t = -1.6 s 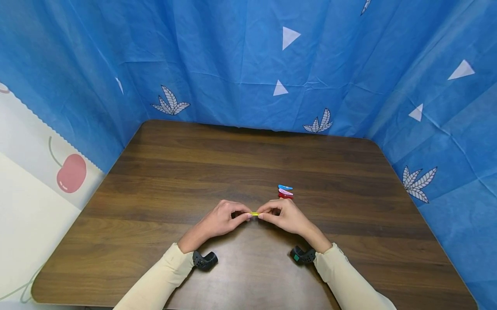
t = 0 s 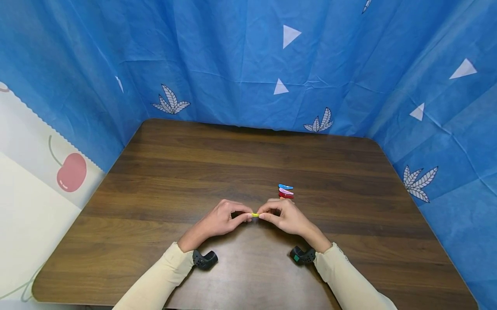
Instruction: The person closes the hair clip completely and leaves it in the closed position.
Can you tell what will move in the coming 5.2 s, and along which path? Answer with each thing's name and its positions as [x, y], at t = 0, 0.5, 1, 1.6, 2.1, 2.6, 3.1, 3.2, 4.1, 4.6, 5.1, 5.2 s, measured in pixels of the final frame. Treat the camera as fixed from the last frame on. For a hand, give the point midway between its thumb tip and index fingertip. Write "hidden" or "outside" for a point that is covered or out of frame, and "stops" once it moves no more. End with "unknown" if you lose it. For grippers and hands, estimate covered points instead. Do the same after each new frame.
yellow snap hair clip: [256, 215] [255, 213] [255, 212] [257, 211] [257, 211] [256, 211] [256, 209] [256, 209] [256, 211] [256, 211] [261, 207] [262, 207]
right hand: [258, 219] [258, 218] [258, 216] [260, 214] [259, 214] [258, 214] [260, 212] [260, 212] [260, 214] [261, 214] [265, 211] [266, 210]

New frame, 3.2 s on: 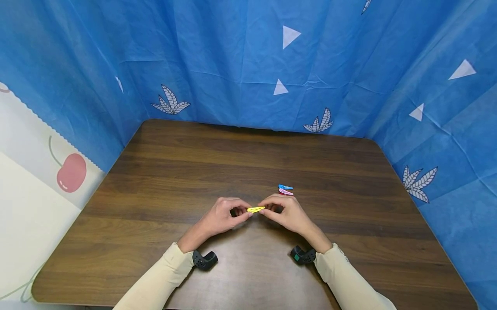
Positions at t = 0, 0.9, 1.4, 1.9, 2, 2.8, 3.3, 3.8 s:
yellow snap hair clip: [256, 209] [256, 211] [256, 211] [261, 208] [262, 207] [276, 200] [283, 206] hidden
right hand: [260, 212] [260, 214] [261, 214] [265, 211] [266, 210] [281, 204] [288, 209] unknown

